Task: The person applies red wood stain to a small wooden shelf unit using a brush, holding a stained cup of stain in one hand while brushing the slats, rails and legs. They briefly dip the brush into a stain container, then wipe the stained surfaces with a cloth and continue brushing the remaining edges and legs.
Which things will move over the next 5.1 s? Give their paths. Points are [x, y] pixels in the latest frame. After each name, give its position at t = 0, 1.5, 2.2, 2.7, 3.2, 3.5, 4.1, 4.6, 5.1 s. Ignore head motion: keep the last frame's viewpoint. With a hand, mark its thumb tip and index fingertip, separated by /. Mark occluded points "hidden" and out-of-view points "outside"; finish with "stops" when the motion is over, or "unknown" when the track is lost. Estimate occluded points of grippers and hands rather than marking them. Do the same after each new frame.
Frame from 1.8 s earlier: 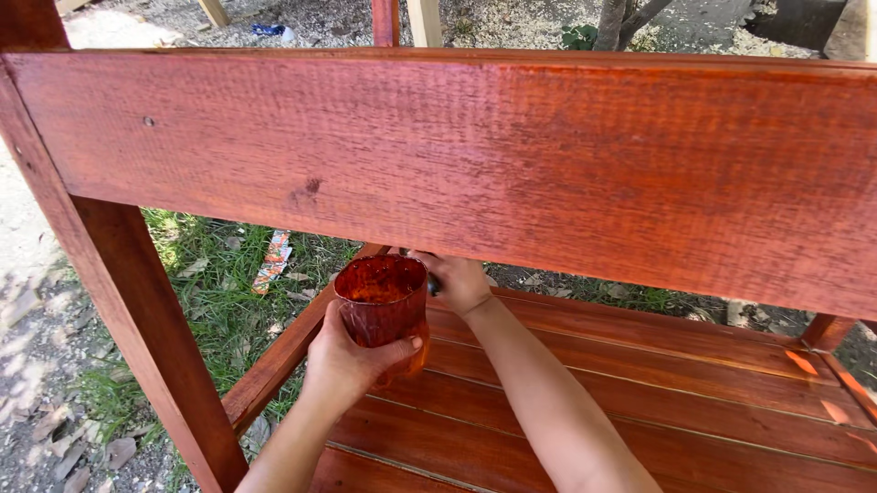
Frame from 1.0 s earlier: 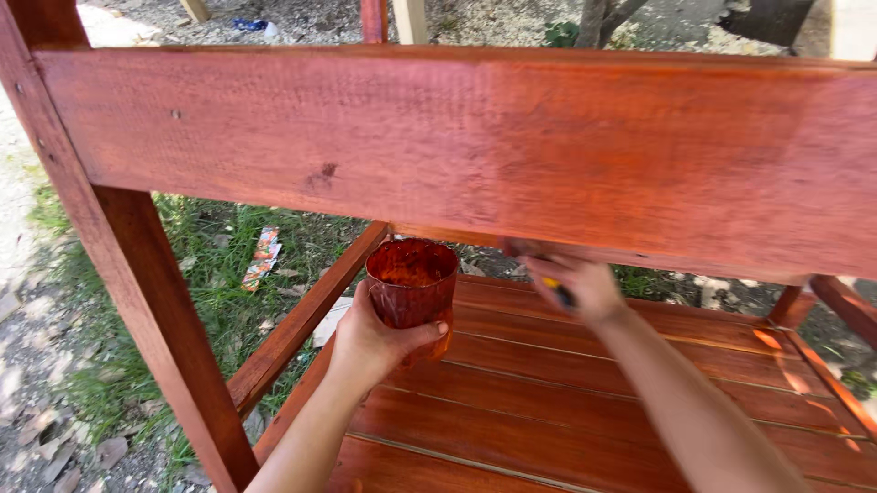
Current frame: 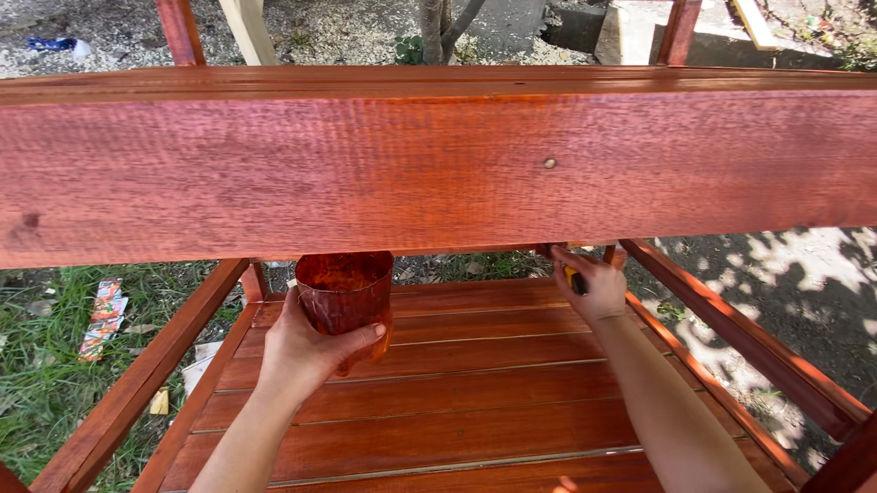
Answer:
red-stained plastic cup: [345, 300] [364, 301] [387, 294] [405, 293] [440, 288] [450, 287] [542, 308] [566, 313] [624, 344]
paintbrush with yellow and black handle: [566, 270] [590, 269] [642, 291] [633, 278] [624, 265] [594, 256] [690, 315] [829, 456] [848, 476]
left hand: [379, 329]/[323, 285] [400, 321]/[340, 274] [418, 308]/[366, 276] [436, 303]/[381, 265] [468, 319]/[417, 267] [479, 323]/[424, 265] [564, 366]/[516, 279] [595, 374]/[541, 278] [647, 416]/[596, 321]
right hand: [558, 268]/[553, 249] [584, 279]/[595, 258] [653, 255]/[645, 257] [595, 239]/[614, 233] [630, 269]/[633, 248] [613, 250]/[611, 242] [695, 326]/[688, 313] [836, 477]/[816, 419] outside/[821, 442]

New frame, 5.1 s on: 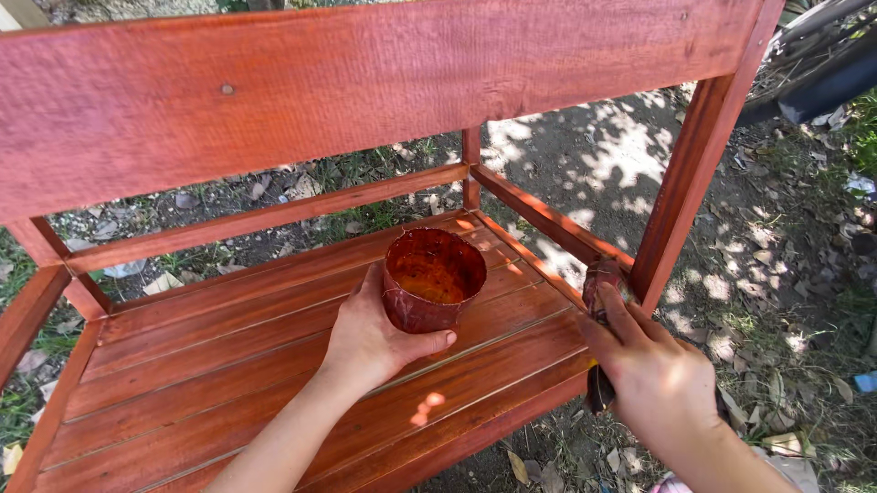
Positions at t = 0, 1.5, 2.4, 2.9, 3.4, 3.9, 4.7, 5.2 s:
red-stained plastic cup: [430, 282] [424, 289] [424, 280] [410, 281] [406, 268] [361, 265] [352, 256] [338, 248]
paintbrush with yellow and black handle: [600, 336] [579, 307] [508, 234] [520, 239] [526, 256] [456, 193] [462, 194] [473, 205]
left hand: [452, 338]/[409, 268] [447, 347]/[402, 275] [446, 333]/[398, 262] [435, 334]/[381, 264] [432, 318]/[384, 246] [391, 309]/[333, 244] [385, 298]/[332, 238] [373, 292]/[318, 230]
right hand: [609, 357]/[582, 317] [580, 327]/[568, 310] [504, 248]/[497, 238] [518, 254]/[512, 246] [529, 272]/[522, 264] [460, 199]/[460, 188] [464, 213]/[460, 211] [479, 218]/[461, 196]

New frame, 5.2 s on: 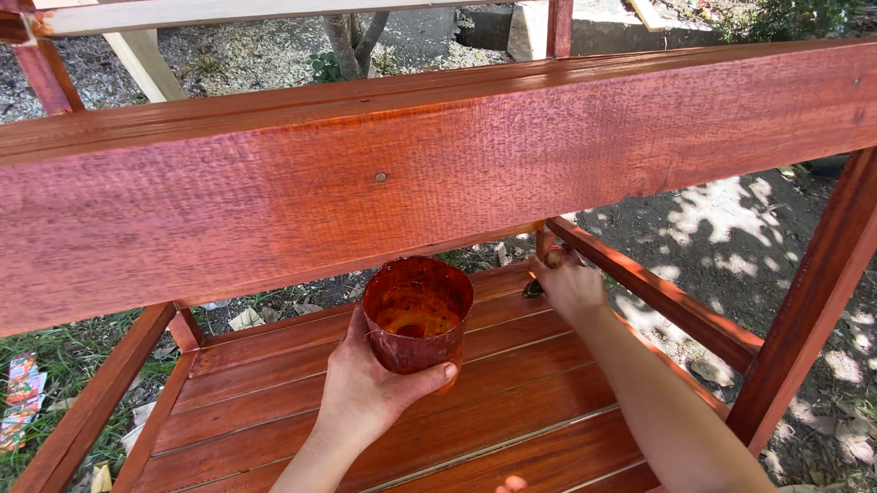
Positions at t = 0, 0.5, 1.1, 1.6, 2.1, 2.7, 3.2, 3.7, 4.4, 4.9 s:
red-stained plastic cup: [417, 318] [422, 317] [394, 311] [363, 318] [361, 367] [257, 420] outside outside outside outside
paintbrush with yellow and black handle: [547, 266] [540, 260] [490, 255] [515, 253] [410, 340] [351, 288] [189, 400] [208, 354] [171, 433] [210, 326]
left hand: [451, 370]/[397, 296] [453, 370]/[402, 300] [433, 355]/[378, 286] [391, 372]/[328, 310] [392, 422]/[330, 333] [307, 463]/[204, 419] outside outside outside outside
right hand: [553, 280]/[533, 255] [545, 273]/[528, 261] [475, 240]/[485, 249] [504, 247]/[505, 236] [387, 347]/[386, 323] [352, 268]/[348, 268] [189, 408]/[166, 389] [198, 373]/[174, 354] [158, 460]/[124, 441] [188, 339]/[186, 320]

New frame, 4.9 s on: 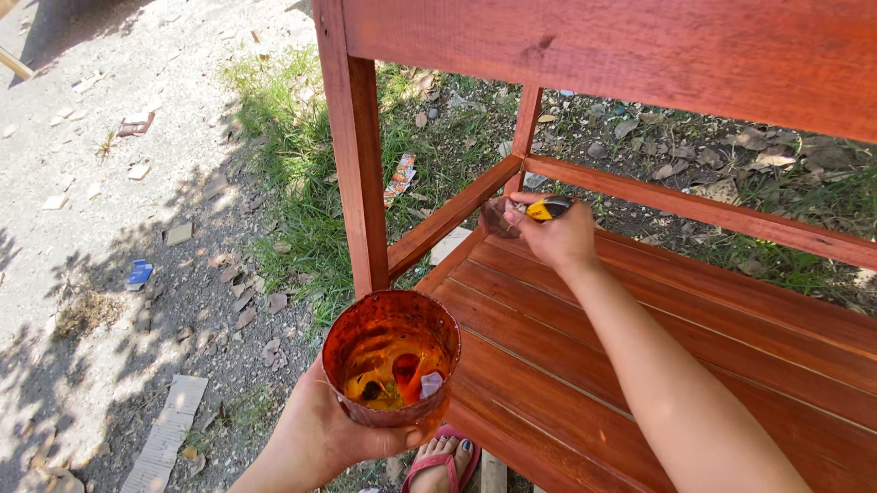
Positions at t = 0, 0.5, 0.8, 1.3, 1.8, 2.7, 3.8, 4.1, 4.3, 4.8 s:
red-stained plastic cup: [392, 360] [401, 352] [404, 331] [452, 331] [503, 330] [473, 323] [478, 300] [468, 299] stops
paintbrush with yellow and black handle: [521, 212] [518, 200] [484, 252] [533, 186] [555, 304] [560, 179] [534, 204] [529, 239] [554, 200] [562, 193]
left hand: [415, 434]/[386, 329] [429, 424]/[395, 323] [436, 398]/[394, 302] [476, 395]/[438, 287] [509, 402]/[462, 276] [487, 385]/[420, 281] [492, 360]/[434, 265] [490, 358]/[419, 271] [490, 369]/[418, 277] [490, 366]/[426, 280]
right hand: [502, 213]/[507, 197] [502, 194]/[503, 183] [475, 256]/[470, 237] [519, 182]/[521, 175] [534, 328]/[529, 292] [554, 166]/[561, 158] [525, 197]/[530, 182] [527, 241]/[519, 218] [549, 196]/[549, 180] [550, 196]/[551, 178]

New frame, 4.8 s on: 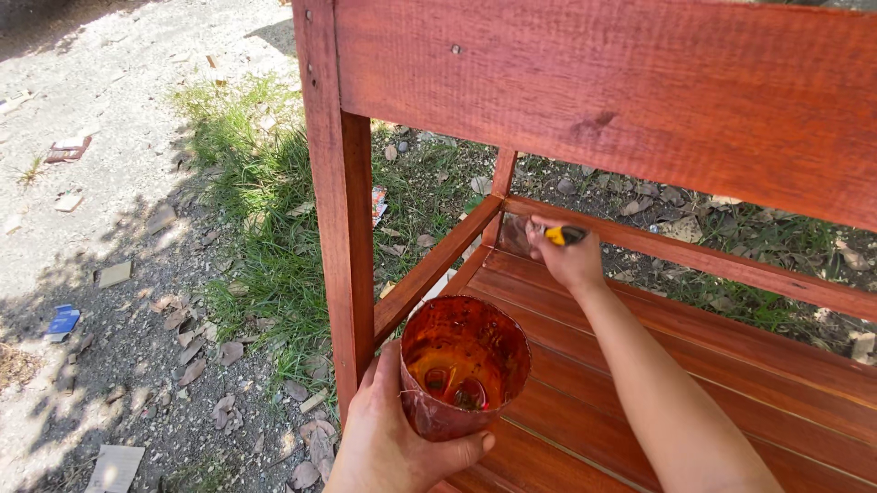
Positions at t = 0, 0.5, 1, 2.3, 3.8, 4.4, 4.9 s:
red-stained plastic cup: [462, 366] [461, 371] [461, 374] [512, 396] [229, 307] [252, 309] [280, 300]
paintbrush with yellow and black handle: [540, 234] [494, 259] [546, 236] [505, 280] [478, 264] [463, 234] [428, 378]
left hand: [487, 436]/[411, 336] [480, 443]/[414, 331] [475, 449]/[414, 340] outside/[473, 366] [289, 353]/[210, 294] [310, 354]/[229, 298] [342, 359]/[255, 282]
right hand: [529, 237]/[529, 219] [499, 267]/[477, 252] [552, 224]/[551, 231] [517, 283]/[500, 260] [499, 264]/[486, 244] [473, 240]/[465, 228] [421, 369]/[424, 372]

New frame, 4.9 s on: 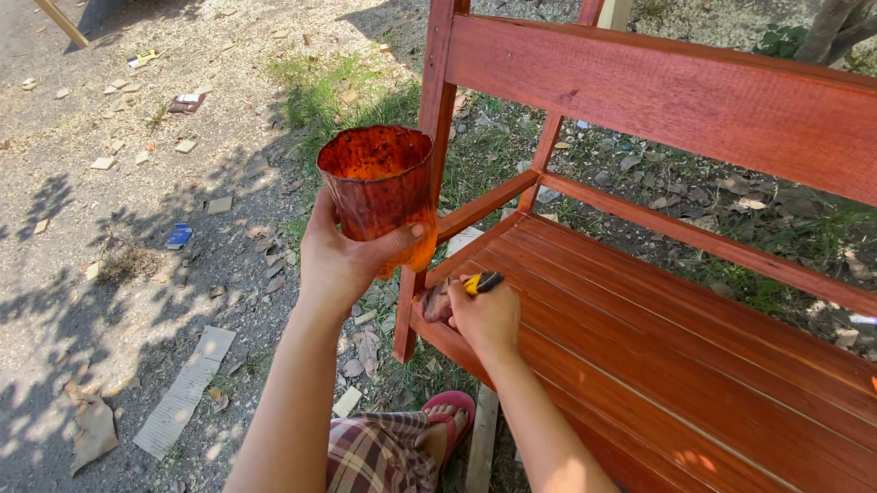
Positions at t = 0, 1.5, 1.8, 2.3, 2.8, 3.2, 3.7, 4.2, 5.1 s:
red-stained plastic cup: [382, 196] [380, 201] [387, 205] [405, 204] [405, 186] [425, 186] [677, 282] outside outside
paintbrush with yellow and black handle: [458, 292] [496, 242] [497, 211] [468, 262] [480, 280] [468, 290] outside outside outside
left hand: [414, 232]/[366, 187] [417, 240]/[367, 186] [417, 248]/[374, 195] [433, 248]/[388, 195] [441, 231]/[395, 176] [457, 227]/[410, 168] [668, 357]/[646, 241] [869, 449]/[875, 277] outside/[873, 374]
right hand: [454, 283]/[455, 288] [491, 241]/[496, 224] [483, 202]/[490, 189] [464, 249]/[467, 243] [470, 283]/[476, 263] [456, 291]/[460, 270] outside outside outside

